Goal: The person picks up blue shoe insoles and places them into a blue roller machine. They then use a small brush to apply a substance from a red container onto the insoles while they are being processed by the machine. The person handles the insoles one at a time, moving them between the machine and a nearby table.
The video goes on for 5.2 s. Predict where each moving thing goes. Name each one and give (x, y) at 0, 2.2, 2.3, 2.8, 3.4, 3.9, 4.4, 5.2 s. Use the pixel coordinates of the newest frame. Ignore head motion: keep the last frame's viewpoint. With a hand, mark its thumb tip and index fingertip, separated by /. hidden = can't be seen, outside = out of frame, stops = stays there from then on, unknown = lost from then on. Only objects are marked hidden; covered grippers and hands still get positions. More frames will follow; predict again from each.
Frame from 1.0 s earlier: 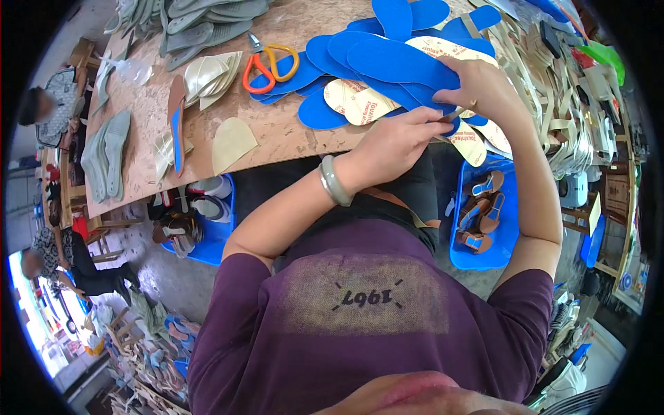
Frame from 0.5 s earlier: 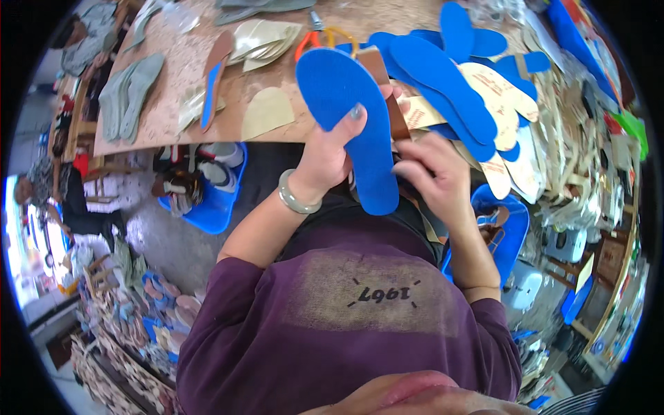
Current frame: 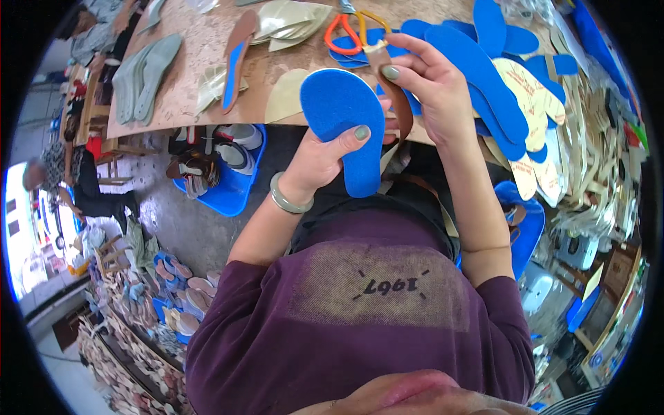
blue foam insole: (349, 124) (370, 163) (359, 158) (455, 53) (468, 33) hidden hidden hidden
brown and beige shoe straps: (399, 106) hidden (556, 130) (553, 63) (553, 63) hidden hidden hidden
left hand: (363, 127)/(374, 99) (373, 125)/(382, 128) (362, 123)/(368, 123) (467, 37)/outside (329, 55)/(343, 52) (163, 132)/(180, 127) (270, 307)/(301, 302) unknown

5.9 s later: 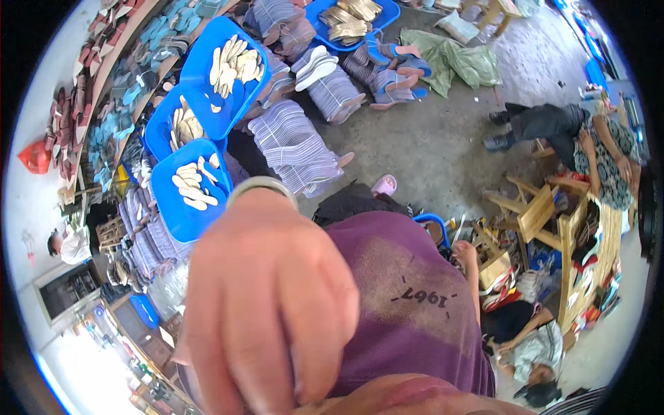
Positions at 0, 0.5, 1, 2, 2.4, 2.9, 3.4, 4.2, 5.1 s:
large filled clear plastic bag: hidden hidden (590, 130) (590, 130) (590, 130) (590, 130) (599, 131) (590, 56) (549, 3)
right hand: (455, 244)/(454, 241) (480, 140)/(478, 136) (511, 141)/(509, 141) (580, 57)/(578, 57) (593, 78)/(591, 78) (592, 126)/(591, 133) (603, 128)/(602, 128) unknown

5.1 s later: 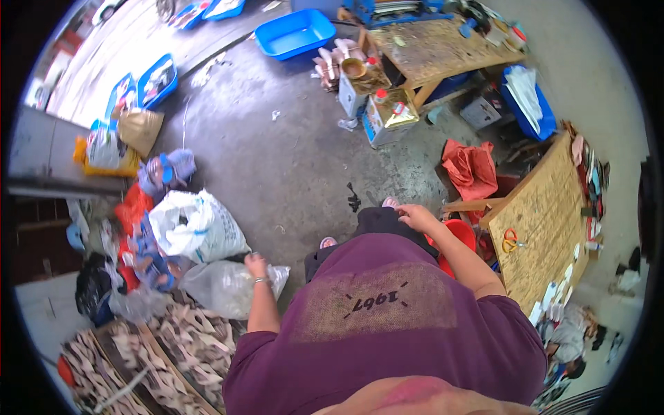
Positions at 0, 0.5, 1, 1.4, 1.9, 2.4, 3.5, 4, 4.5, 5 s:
large filled clear plastic bag: (230, 287) (253, 250) stops
plastic jar with red lid: (516, 37) (516, 37) (516, 37) (516, 37) (514, 39) (514, 40) (483, 39) (426, 46) (424, 43) (425, 50)
left hand: (255, 253)/(253, 251) (368, 160)/(363, 157) (367, 129)/(364, 130) (396, 86)/(396, 86) (465, 55)/(465, 53) (481, 51)/(480, 49) (478, 52)/(467, 40) (443, 56)/(414, 47) (434, 57)/(416, 43) (441, 56)/(412, 48)
right hand: (400, 218)/(396, 209) (453, 184)/(450, 176) (464, 122)/(461, 116) (504, 83)/(507, 81) (512, 35)/(524, 36) (512, 35)/(517, 32) (489, 43)/(480, 27) (437, 45)/(422, 30) (429, 46)/(420, 33) (440, 52)/(422, 42)

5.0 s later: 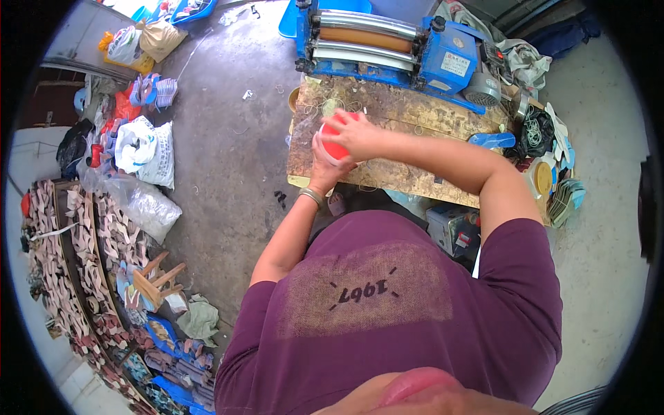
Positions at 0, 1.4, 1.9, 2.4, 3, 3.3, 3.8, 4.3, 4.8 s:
worn glossy blue insole: (492, 140) (492, 140) (492, 140) (492, 140) (481, 147) (484, 143) (485, 86) (380, 94) (335, 55)
left hand: (355, 165)/(317, 133) (348, 166)/(319, 138) (348, 164)/(314, 133) (348, 164)/(317, 131) (343, 172)/(314, 145) (347, 169)/(318, 143) (349, 167)/(322, 144) (322, 147)/(323, 149) (306, 157)/(304, 159)
right hand: (343, 163)/(320, 137) (478, 74)/(482, 67) (343, 155)/(347, 119) (439, 154)/(437, 141) (504, 141)/(501, 137) (508, 139)/(507, 137) (490, 115)/(485, 107) (402, 118)/(395, 112) (348, 72)/(342, 73)

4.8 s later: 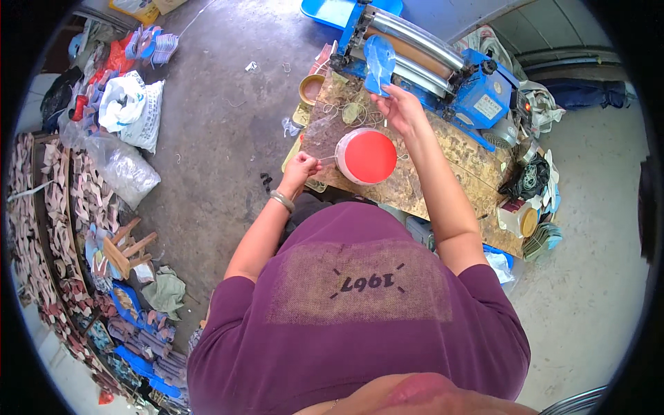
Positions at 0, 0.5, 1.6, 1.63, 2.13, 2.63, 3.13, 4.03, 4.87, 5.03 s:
worn glossy blue insole: (379, 65) (386, 40) outside outside (319, 125) (383, 79) (412, 51) (452, 8) (450, 88) (451, 79)
left hand: (315, 159)/(311, 160) (252, 174)/(246, 165) (351, 63)/(329, 40) (355, 55)/(327, 30) (286, 139)/(289, 143) (362, 88)/(362, 96) (391, 61)/(384, 72) (380, 67)/(371, 57) (439, 96)/(439, 102) (439, 80)/(438, 90)
right hand: (385, 87)/(378, 84) (404, 27)/(415, 14) outside outside (337, 101)/(334, 85) (406, 108)/(401, 101) (427, 29)/(429, 21) outside (469, 47)/(468, 37) (456, 39)/(450, 30)

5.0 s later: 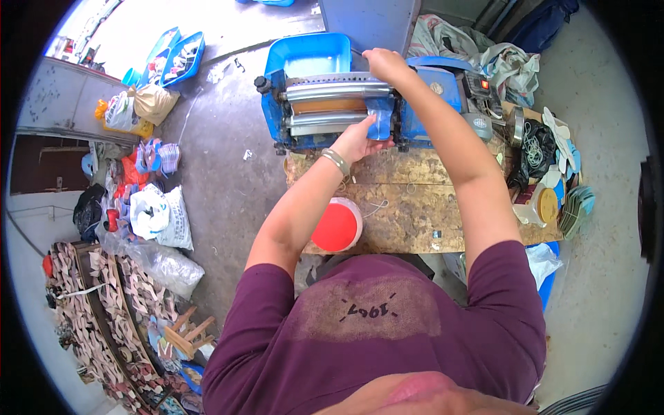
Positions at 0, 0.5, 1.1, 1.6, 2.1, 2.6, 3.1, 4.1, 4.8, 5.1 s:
worn glossy blue insole: (380, 114) (377, 82) (351, 28) (350, 143) (361, 112) (356, 71) (311, 39) (301, 110) (302, 59) (302, 47)
left hand: (373, 119)/(382, 127) (311, 175)/(317, 174) (311, 137)/(304, 127) (344, 160)/(351, 163) (337, 122)/(346, 134) (319, 154)/(321, 154) (299, 124)/(286, 115) (295, 126)/(306, 132) (289, 184)/(295, 182) (277, 153)/(273, 146)
right hand: (375, 64)/(367, 57) (371, 45)/(368, 44) outside (342, 56)/(337, 43) (363, 69)/(360, 62) (361, 39)/(359, 39) outside (311, 67)/(310, 59) (304, 43)/(306, 40) (309, 7)/(307, 6)

